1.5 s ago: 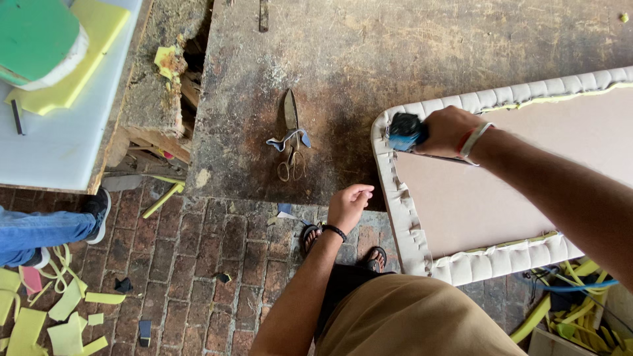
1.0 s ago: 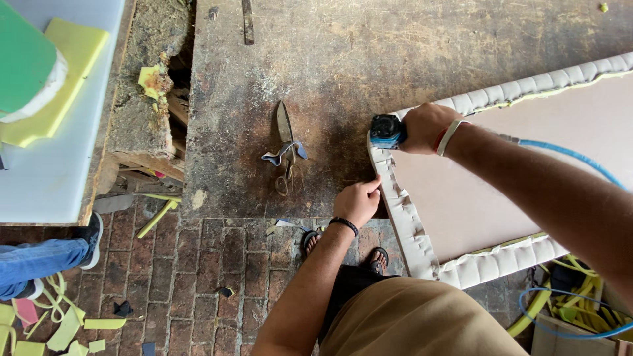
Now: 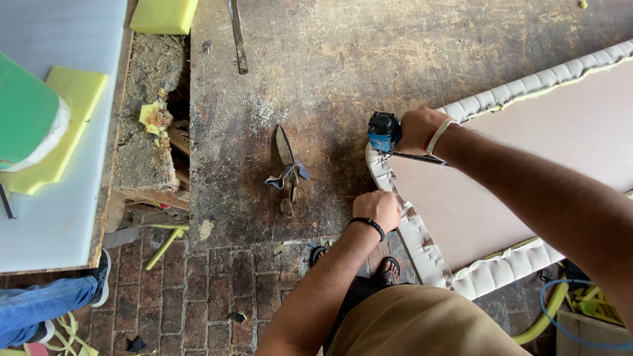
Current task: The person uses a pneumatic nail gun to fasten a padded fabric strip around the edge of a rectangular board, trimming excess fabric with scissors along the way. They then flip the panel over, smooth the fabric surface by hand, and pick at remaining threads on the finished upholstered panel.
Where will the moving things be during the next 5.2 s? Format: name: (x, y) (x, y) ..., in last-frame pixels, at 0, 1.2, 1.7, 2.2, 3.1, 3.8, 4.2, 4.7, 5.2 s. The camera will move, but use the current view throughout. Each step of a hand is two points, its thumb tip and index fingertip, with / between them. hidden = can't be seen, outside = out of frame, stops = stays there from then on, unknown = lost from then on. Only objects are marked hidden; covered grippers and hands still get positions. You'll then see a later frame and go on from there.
blue pneumatic nail gun: (386, 133) (494, 172) (502, 166) (530, 168) outside outside outside outside hidden
upholstered rectangular panel: (529, 170) (541, 152) (541, 152) (541, 152) (579, 135) (547, 142) (564, 138) (499, 153) (499, 153)
right hand: (394, 150)/(410, 141) (458, 181)/(464, 190) (451, 178)/(459, 178) (465, 186)/(467, 185) outside outside (601, 160)/(605, 139) (525, 163)/(520, 149) (427, 220)/(420, 184)

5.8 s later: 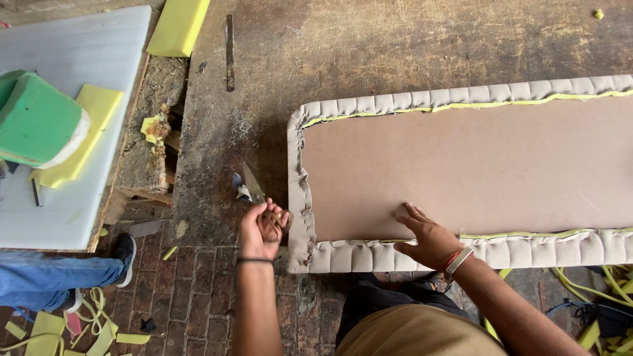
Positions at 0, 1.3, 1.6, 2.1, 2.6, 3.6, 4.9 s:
large metal scissors: (260, 201) (384, 171) (368, 160) (372, 169) (360, 161) (466, 174) (505, 153)
left hand: (264, 202)/(268, 201) (323, 137)/(319, 139) (323, 138)/(316, 142) (303, 139)/(301, 140) (305, 140)/(304, 139) (331, 137)/(318, 121) (409, 120)/(410, 122)
right hand: (395, 245)/(395, 215) (393, 201)/(400, 223) (379, 188)/(385, 211) (384, 198)/(392, 220) (372, 186)/(380, 209) (469, 202)/(461, 231) (484, 181)/(485, 207)

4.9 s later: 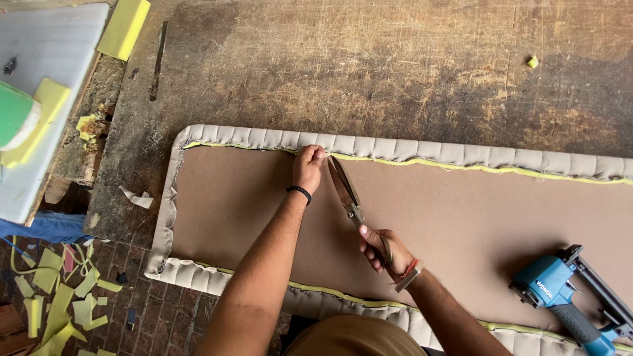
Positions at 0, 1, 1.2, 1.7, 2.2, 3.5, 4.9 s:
large metal scissors: (354, 212) (414, 230) (387, 230) (345, 200) (396, 228) outside outside
left hand: (323, 148)/(325, 149) (323, 160)/(316, 154) (317, 154)/(314, 153) (315, 159)/(312, 158) (326, 179)/(328, 185) (489, 305)/(494, 306) outside
right hand: (365, 227)/(366, 251) (416, 255)/(419, 277) (391, 253)/(395, 273) (350, 216)/(360, 237) (401, 250)/(404, 271) outside outside

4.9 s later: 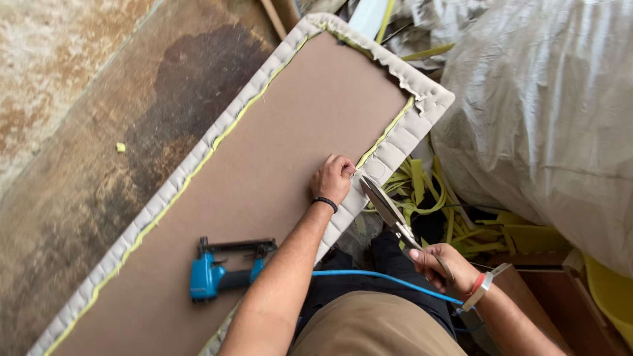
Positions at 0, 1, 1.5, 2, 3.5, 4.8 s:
large metal scissors: (401, 227) (388, 216) (381, 212) (437, 187) (419, 193) (421, 189)
left hand: (351, 167)/(350, 168) (335, 168)/(334, 170) (334, 164)/(333, 166) (369, 177)/(368, 165) (363, 138)/(362, 140) (370, 139)/(364, 139)
right hand: (412, 250)/(423, 270) (412, 223)/(415, 250) (401, 223)/(408, 244) (449, 211)/(456, 231) (431, 216)/(439, 236) (433, 210)/(439, 232)

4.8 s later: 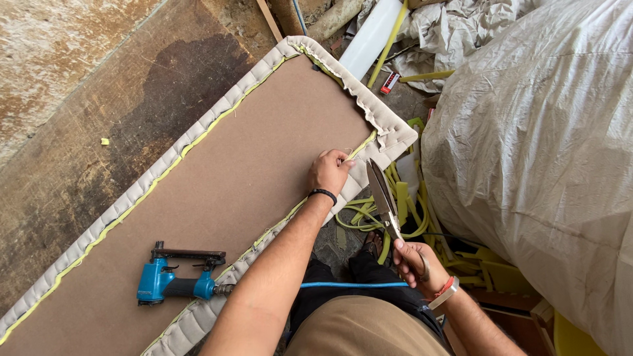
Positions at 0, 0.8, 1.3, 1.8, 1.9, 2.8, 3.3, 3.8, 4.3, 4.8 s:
large metal scissors: (389, 218) (380, 216) (383, 210) (370, 214) (366, 215) (323, 205) (269, 261) (222, 311) (189, 320) (170, 335)
left hand: (348, 160)/(342, 159) (346, 161)/(345, 162) (340, 159)/(341, 161) (337, 151)/(340, 153) (336, 151)/(338, 154) (222, 245)/(228, 244) (193, 320)/(191, 316) outside outside outside
right hand: (397, 241)/(400, 263) (388, 236)/(392, 257) (392, 233)/(397, 254) (389, 227)/(387, 253) (384, 227)/(384, 252) (339, 224)/(352, 239) (287, 279)/(306, 286) (238, 324)/(259, 326) (206, 327)/(228, 320) (185, 345)/(205, 331)

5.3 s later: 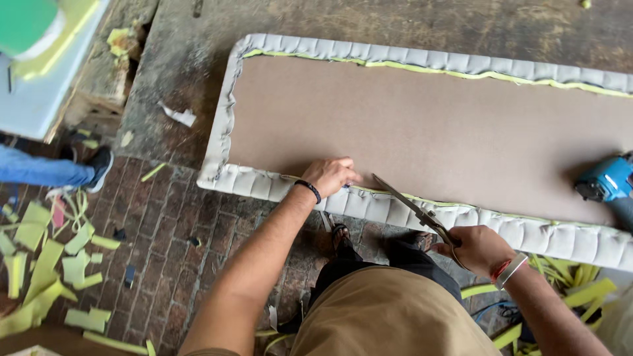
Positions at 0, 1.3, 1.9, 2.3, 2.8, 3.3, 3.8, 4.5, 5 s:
large metal scissors: (423, 216) (397, 189) (393, 181) (376, 174) (374, 179) (358, 177) (335, 153) (256, 111) (303, 126)
left hand: (346, 177)/(357, 180) (304, 164)/(306, 171) (276, 198)/(275, 205) (265, 212)/(267, 198) (266, 199)/(260, 189) (260, 185)/(258, 176) (249, 149)/(251, 144) (269, 114)/(276, 127) (295, 112)/(304, 116)
right hand: (431, 247)/(456, 254) (415, 216)/(435, 217) (403, 208)/(419, 207) (381, 199)/(401, 199) (382, 205)/(400, 205) (366, 204)/(386, 205) (331, 179)/(343, 191) (259, 139)/(261, 146) (286, 148)/(293, 165)

